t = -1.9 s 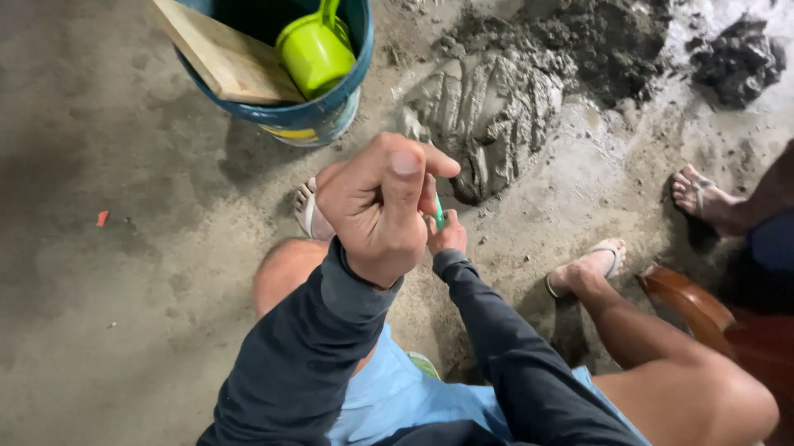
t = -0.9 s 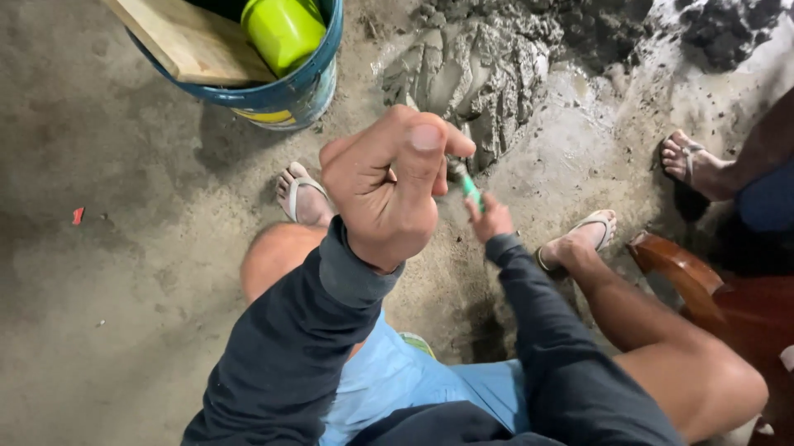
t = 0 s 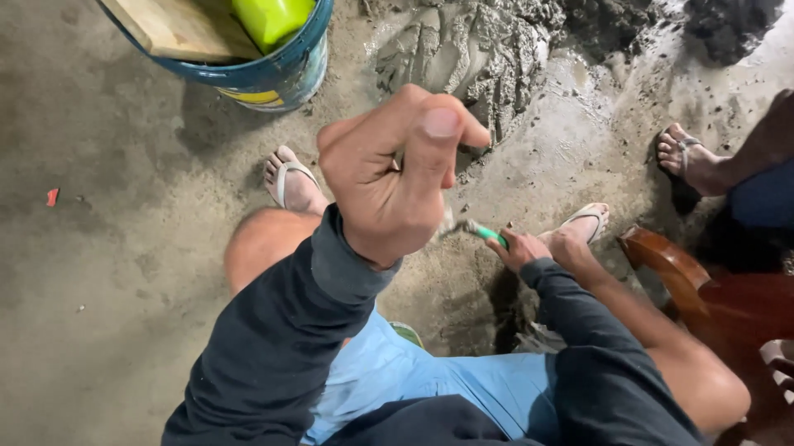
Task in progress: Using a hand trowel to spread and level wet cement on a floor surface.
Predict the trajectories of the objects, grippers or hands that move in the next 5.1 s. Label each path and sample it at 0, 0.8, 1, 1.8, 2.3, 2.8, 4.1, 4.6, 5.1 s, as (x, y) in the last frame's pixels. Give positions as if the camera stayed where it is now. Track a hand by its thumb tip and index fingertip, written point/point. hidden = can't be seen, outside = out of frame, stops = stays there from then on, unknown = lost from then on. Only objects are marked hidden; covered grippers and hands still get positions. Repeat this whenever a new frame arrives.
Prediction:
green-handled hand trowel: (468, 227) (442, 169) (425, 181) (436, 176) (453, 164) (450, 184) (509, 97) (477, 134) (556, 107)
left hand: (445, 130)/(484, 141) (414, 121)/(453, 134) (416, 126)/(455, 138) (420, 128)/(459, 148) (419, 126)/(462, 143) (420, 141)/(456, 149) (479, 136)/(503, 167) (420, 74)/(470, 115) (422, 81)/(455, 97)
right hand: (489, 241)/(502, 235) (449, 193)/(465, 206) (427, 215)/(448, 218) (447, 197)/(454, 204) (465, 177)/(481, 195) (464, 200)/(476, 208) (509, 157)/(494, 176) (482, 163)/(469, 175) (559, 151)/(553, 152)

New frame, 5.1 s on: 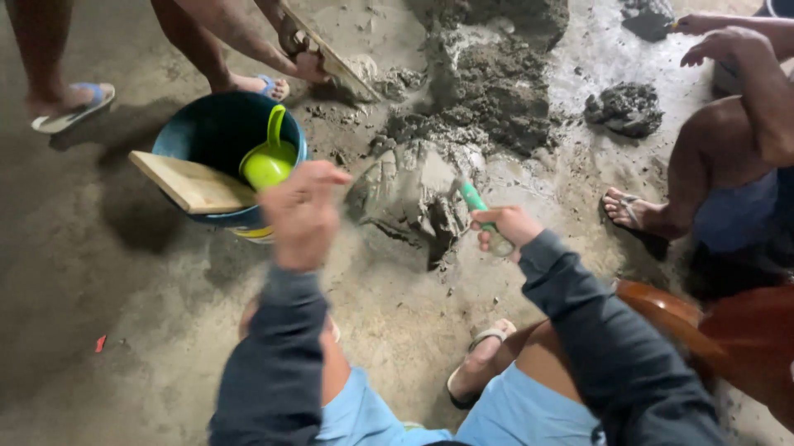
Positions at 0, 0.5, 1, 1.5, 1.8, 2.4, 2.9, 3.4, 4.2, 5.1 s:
green-handled hand trowel: (463, 186) (517, 166) (536, 172) (546, 172) (545, 182) (460, 270) (469, 303) (449, 307) (431, 265) (433, 210)
left hand: (329, 177)/(349, 182) (272, 290)/(298, 302) (177, 362)/(182, 343) (223, 327)/(231, 326) (415, 371)/(417, 345) (419, 344)/(418, 340) (407, 342)/(408, 341) (395, 332)/(400, 338) (388, 340)/(399, 349) (420, 358)/(422, 364)
right hand: (475, 214)/(473, 216) (524, 206)/(524, 210) (540, 201)/(538, 202) (555, 202)/(543, 202) (542, 208)/(543, 215) (433, 302)/(446, 302) (439, 324)/(453, 328) (419, 327)/(432, 331) (392, 285)/(403, 283) (404, 256)/(430, 232)

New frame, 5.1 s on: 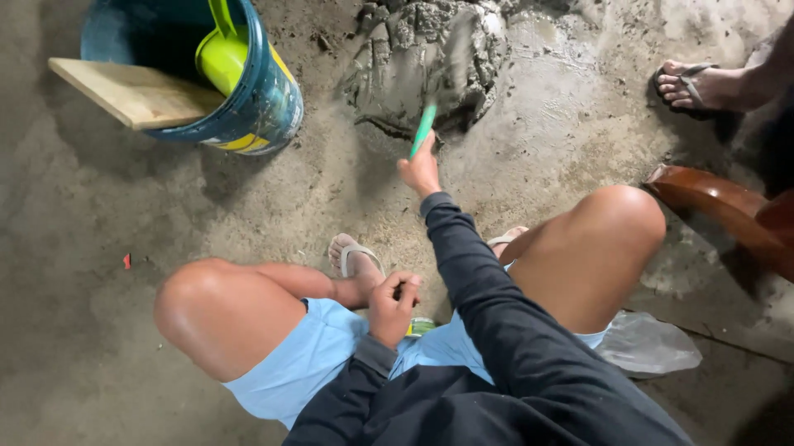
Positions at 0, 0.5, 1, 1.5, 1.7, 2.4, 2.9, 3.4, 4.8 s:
green-handled hand trowel: (434, 103) (396, 98) (471, 85) (480, 66) (408, 93) (416, 168) (417, 195) (418, 158) (441, 180)
left hand: (416, 278)/(420, 284) (430, 285)/(431, 300) (378, 368)/(377, 350) (502, 92)/(520, 106) (425, 129)/(409, 122) (393, 192)/(375, 185) (394, 214)/(383, 206) (403, 174)/(389, 175) (417, 173)/(399, 199)
right hand: (403, 163)/(433, 132) (379, 182)/(403, 149) (446, 140)/(456, 108) (478, 166)/(482, 143) (545, 176)/(560, 126) (600, 182)/(605, 135) (599, 197)/(614, 126) (600, 189)/(614, 120) (635, 209)/(655, 152)

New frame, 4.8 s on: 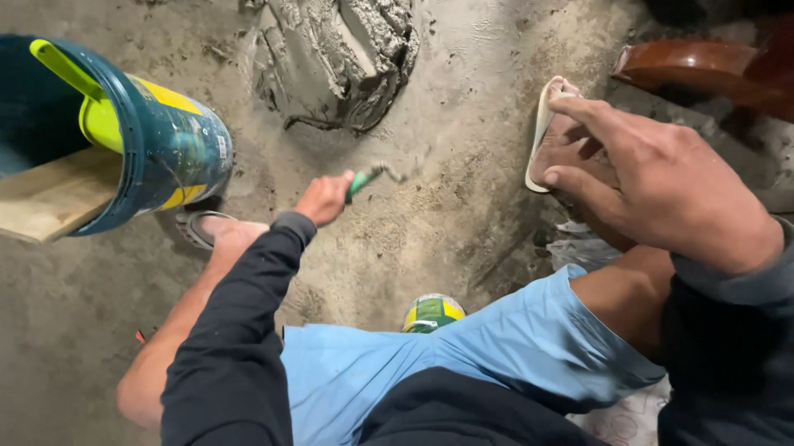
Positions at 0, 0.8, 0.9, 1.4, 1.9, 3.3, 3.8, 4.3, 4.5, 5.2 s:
green-handled hand trowel: (380, 170) (324, 126) (331, 129) (347, 189) (352, 135) (339, 173) (336, 132) (340, 186) (338, 173) (372, 175)
left hand: (351, 173)/(345, 205) (308, 137)/(291, 158) (314, 137)/(298, 155) (330, 200)/(310, 202) (342, 152)/(319, 156) (318, 187)/(301, 190) (321, 140)/(301, 146) (320, 200)/(307, 194) (323, 188)/(303, 188) (355, 195)/(333, 192)
right hand: (545, 183)/(552, 105) (521, 187)/(515, 119) (520, 189)/(508, 121) (527, 183)/(526, 108) (524, 175)/(530, 118) (527, 201)/(522, 151) (516, 194)/(509, 137) (519, 196)/(509, 127) (517, 194)/(513, 119) (520, 198)/(519, 129)

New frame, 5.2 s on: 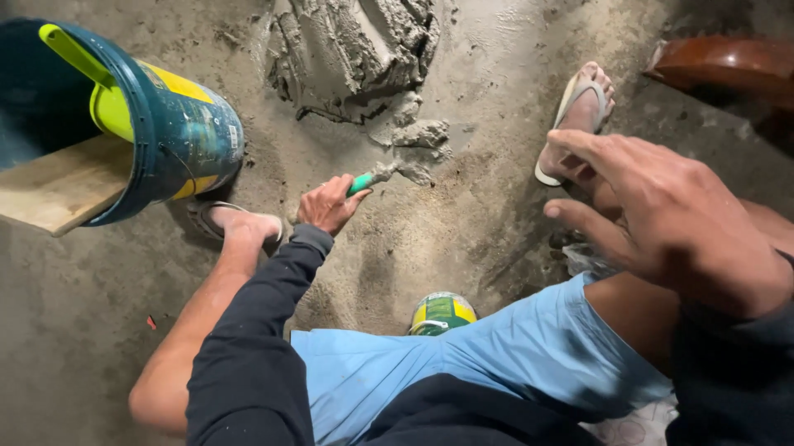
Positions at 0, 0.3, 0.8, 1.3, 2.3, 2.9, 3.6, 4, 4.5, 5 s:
green-handled hand trowel: (387, 172) (410, 194) (341, 118) (392, 196) (437, 192) (391, 175) (372, 134) (382, 190) (405, 217) (348, 160)
left hand: (369, 192)/(347, 188) (387, 215)/(364, 213) (314, 133)/(305, 163) (372, 208)/(352, 210) (410, 208)/(390, 207) (370, 200)/(357, 191) (365, 158)/(347, 167) (366, 206)/(347, 203) (383, 231)/(364, 230) (341, 183)/(323, 190)
right hand: (552, 216)/(555, 142) (556, 215)/(555, 143) (558, 221)/(556, 152) (549, 214)/(545, 148) (544, 220)/(539, 148) (558, 219)/(554, 144) (560, 212)/(567, 116) (564, 214)/(571, 123) (563, 211)/(573, 124) (551, 199)/(565, 116)

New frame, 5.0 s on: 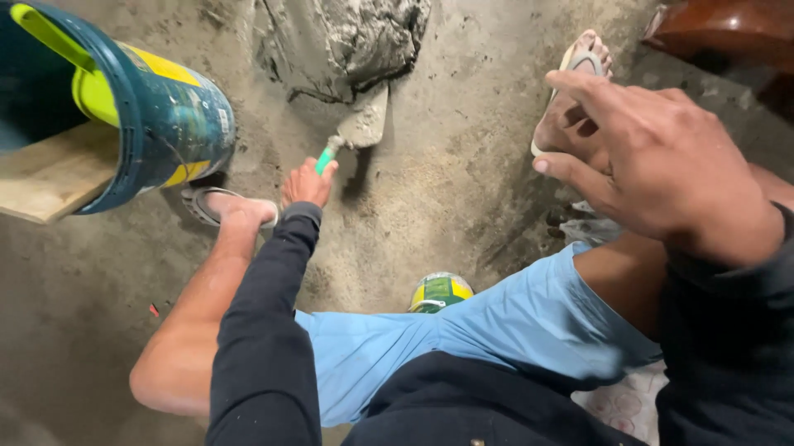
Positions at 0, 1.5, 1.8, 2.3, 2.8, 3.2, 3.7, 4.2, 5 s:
green-handled hand trowel: (341, 139) (439, 110) (434, 124) (426, 150) (429, 148) (448, 151) (382, 71) (385, 122) (392, 143)
left hand: (334, 162)/(317, 171) (133, 227)/(183, 225) (319, 253)/(316, 236) (393, 272)/(377, 269) (456, 260)/(446, 283) (442, 267)/(436, 282) (426, 259)/(423, 261) (436, 258)/(427, 248) (434, 241)/(434, 258)
right hand: (540, 165)/(554, 77) (420, 160)/(426, 172) (391, 174)/(407, 180) (371, 193)/(387, 195) (417, 211)/(429, 214) (440, 199)/(449, 199) (417, 120)/(434, 113) (416, 164)/(437, 157) (439, 163)/(453, 154)

